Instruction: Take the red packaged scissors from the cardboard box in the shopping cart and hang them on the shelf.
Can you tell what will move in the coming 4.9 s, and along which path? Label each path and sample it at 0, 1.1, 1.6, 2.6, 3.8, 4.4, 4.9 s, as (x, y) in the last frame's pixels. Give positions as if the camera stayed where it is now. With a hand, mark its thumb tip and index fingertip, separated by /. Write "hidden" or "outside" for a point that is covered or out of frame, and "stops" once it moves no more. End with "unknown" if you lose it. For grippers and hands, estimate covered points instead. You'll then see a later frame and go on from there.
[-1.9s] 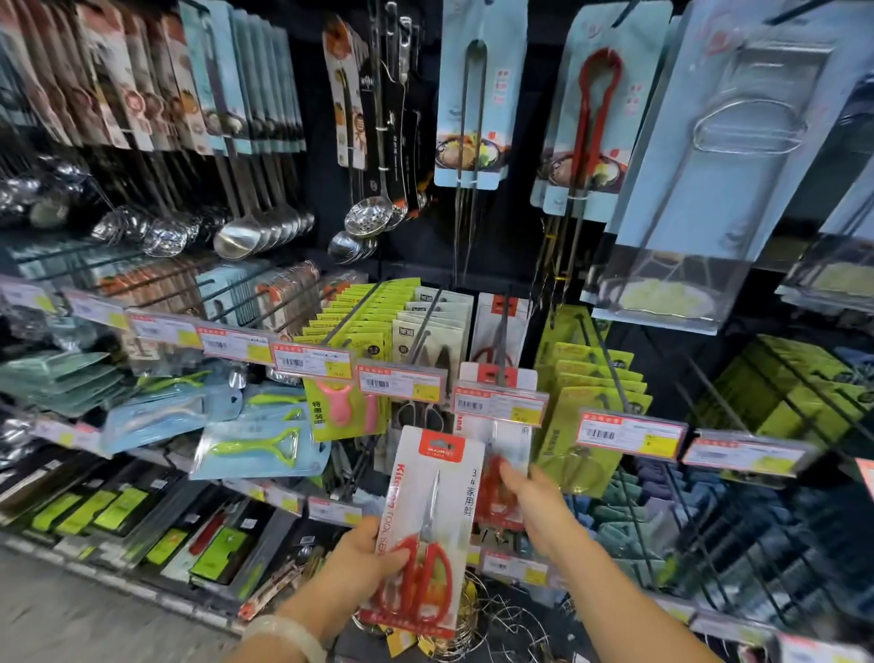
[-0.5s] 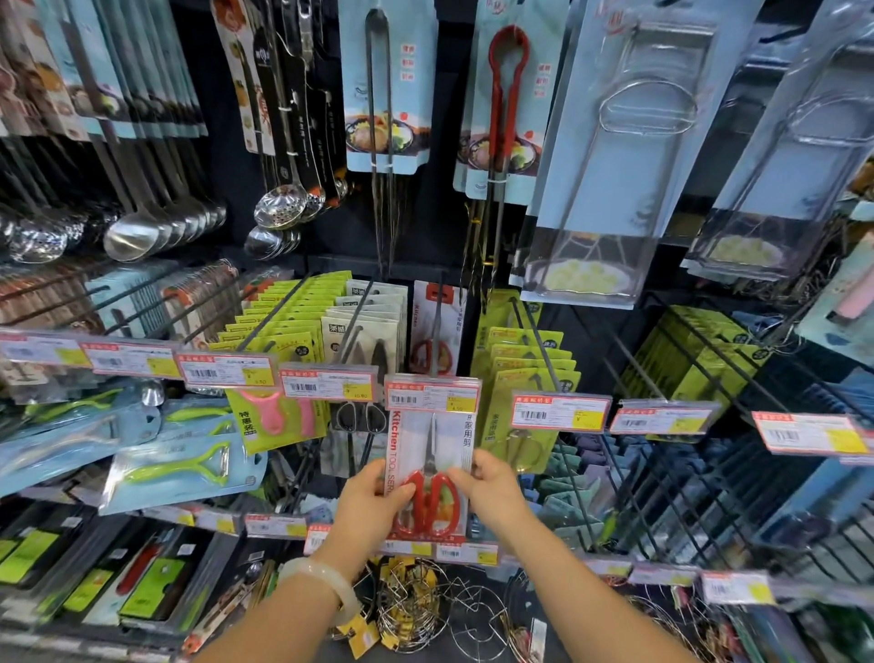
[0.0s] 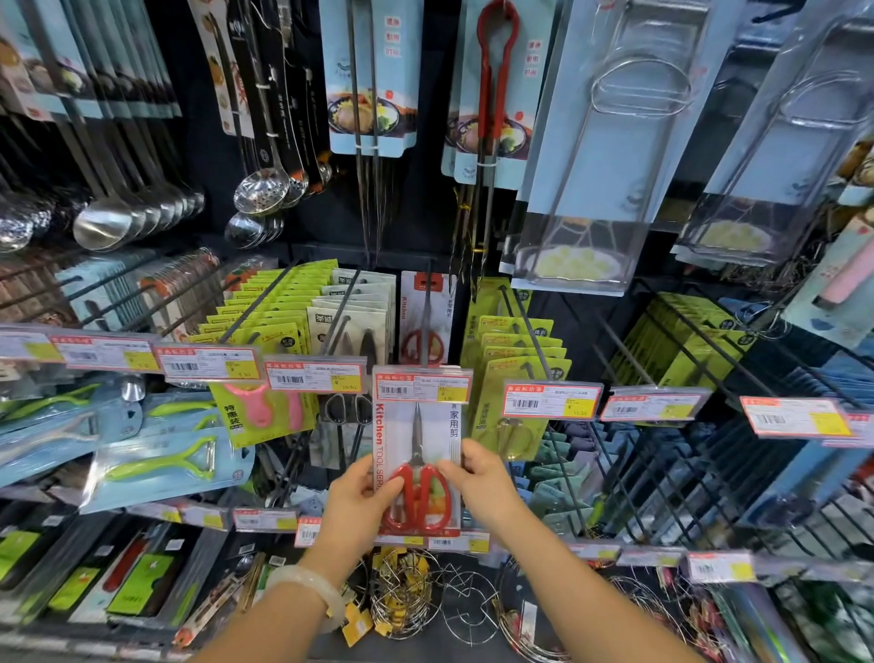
red scissors pack with Kitchen lettering: (418, 455) (434, 329) stops
left hand: (398, 478)/(402, 456) (729, 608)/(722, 552) outside outside outside outside outside
right hand: (437, 459)/(430, 450) (759, 619)/(776, 587) outside outside outside outside outside

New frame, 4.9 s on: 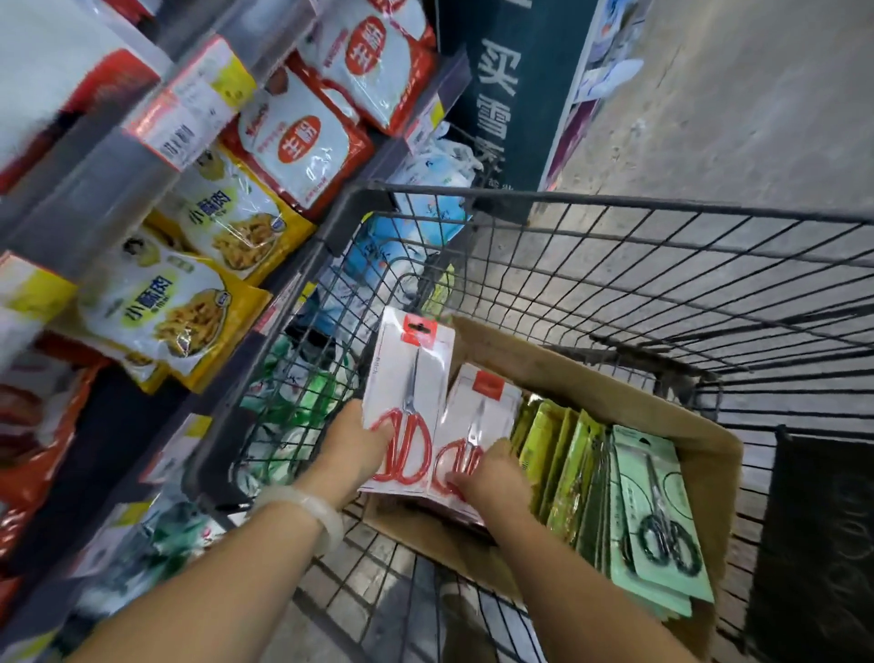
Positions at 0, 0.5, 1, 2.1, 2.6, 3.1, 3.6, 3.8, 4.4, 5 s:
red scissors pack: (407, 402) (372, 394) outside hidden hidden hidden hidden hidden hidden hidden
red scissors pack: (472, 437) (467, 459) outside hidden hidden hidden hidden hidden hidden hidden
left hand: (391, 421)/(386, 409) (362, 416)/(349, 407) outside unknown
right hand: (444, 475)/(489, 454) (481, 484)/(496, 461) (193, 622)/(181, 566) unknown

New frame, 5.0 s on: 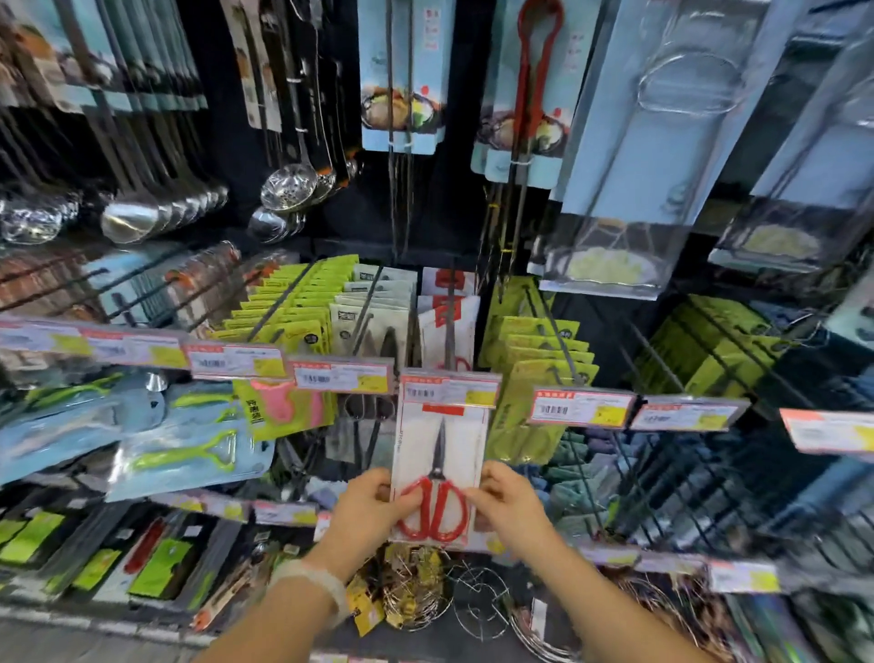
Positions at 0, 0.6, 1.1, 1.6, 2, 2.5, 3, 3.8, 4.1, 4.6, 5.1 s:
red scissors pack: (438, 462) (440, 449) (446, 347) hidden hidden hidden hidden hidden hidden hidden hidden
left hand: (423, 492)/(413, 486) (422, 475)/(416, 472) (514, 565)/(505, 512) outside outside outside outside outside outside outside outside
right hand: (459, 490)/(468, 493) (466, 466)/(462, 470) (566, 575)/(581, 533) outside outside outside outside outside outside outside outside

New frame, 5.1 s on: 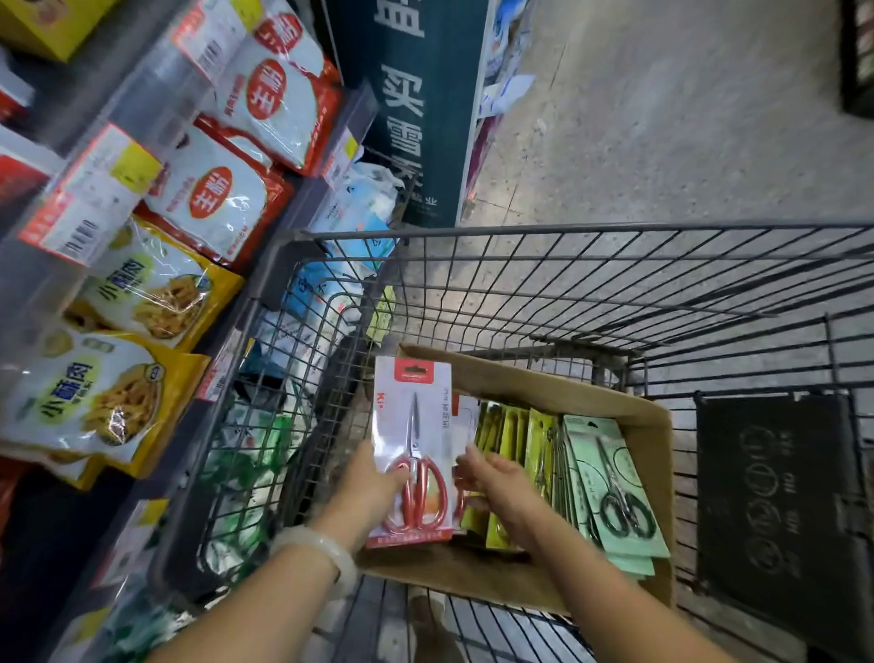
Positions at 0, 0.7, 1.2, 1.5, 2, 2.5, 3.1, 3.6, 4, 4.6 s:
red scissors pack with Kitchen lettering: (412, 451) (369, 461) (356, 465) (345, 463) outside hidden hidden hidden hidden hidden
red scissors pack: (466, 427) (439, 453) (433, 457) (448, 472) outside hidden hidden hidden hidden hidden
left hand: (408, 466)/(396, 445) (364, 477)/(361, 462) (350, 483)/(344, 469) (340, 488)/(331, 473) outside unknown
right hand: (460, 450)/(449, 467) (410, 487)/(446, 477) (418, 485)/(457, 454) (450, 476)/(454, 471) outside unknown

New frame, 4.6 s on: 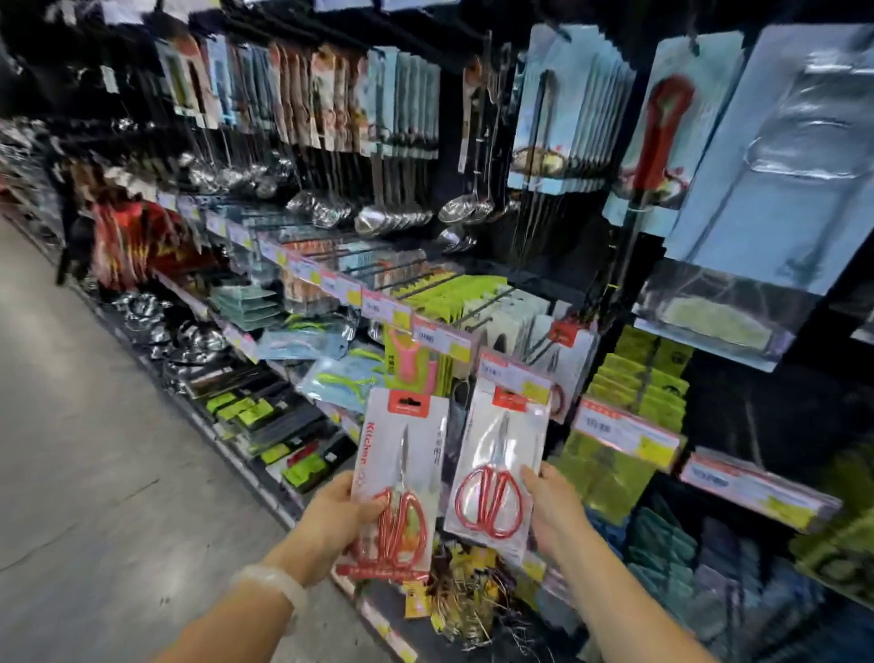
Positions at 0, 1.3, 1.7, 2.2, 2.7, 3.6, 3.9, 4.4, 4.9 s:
red scissors pack with Kitchen lettering: (397, 484) (413, 445) (456, 463) (501, 439) (529, 385) hidden hidden hidden hidden
red scissors pack: (498, 465) (536, 338) (536, 338) (536, 338) hidden hidden hidden hidden hidden
left hand: (389, 501)/(388, 487) (396, 454)/(406, 443) (442, 471)/(446, 457) (478, 440)/(481, 426) (480, 463)/(465, 419) outside unknown
right hand: (517, 468)/(509, 465) (549, 430)/(552, 457) (460, 476)/(468, 472) (510, 456)/(509, 445) (525, 459)/(553, 455) outside unknown

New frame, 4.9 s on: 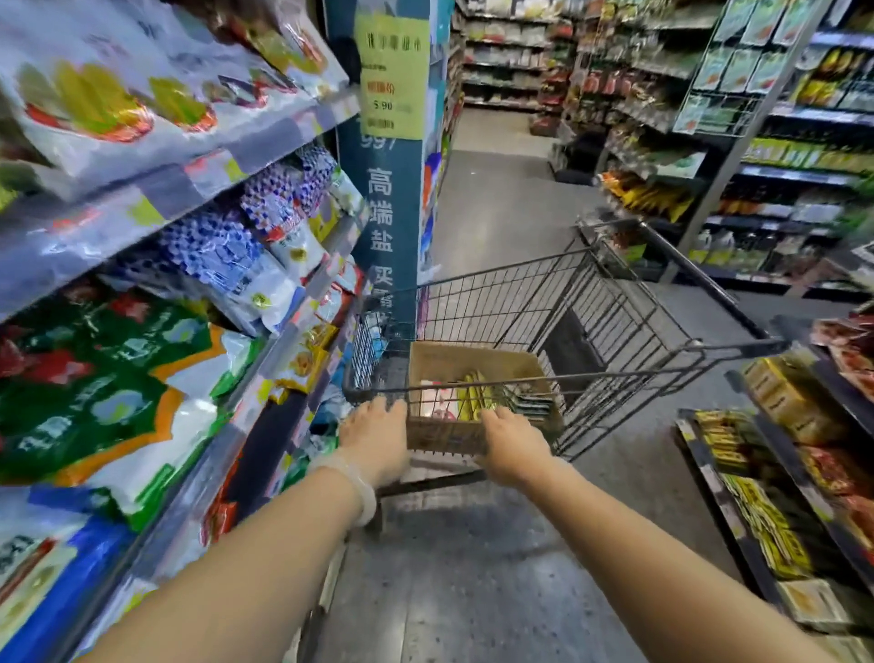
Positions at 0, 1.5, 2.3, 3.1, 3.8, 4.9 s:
red scissors pack: (438, 401) (440, 406) (436, 410) (407, 375) (409, 365) outside
red scissors pack: hidden hidden hidden (436, 399) (451, 386) (234, 638)
left hand: (403, 447)/(399, 402) (426, 375)/(419, 372) (421, 380)/(407, 365) (405, 373)/(399, 372) (405, 362)/(399, 364) outside
right hand: (478, 452)/(482, 420) (439, 400)/(451, 395) (433, 403)/(449, 405) (434, 399)/(445, 398) (458, 382)/(457, 385) (239, 629)/(250, 637)

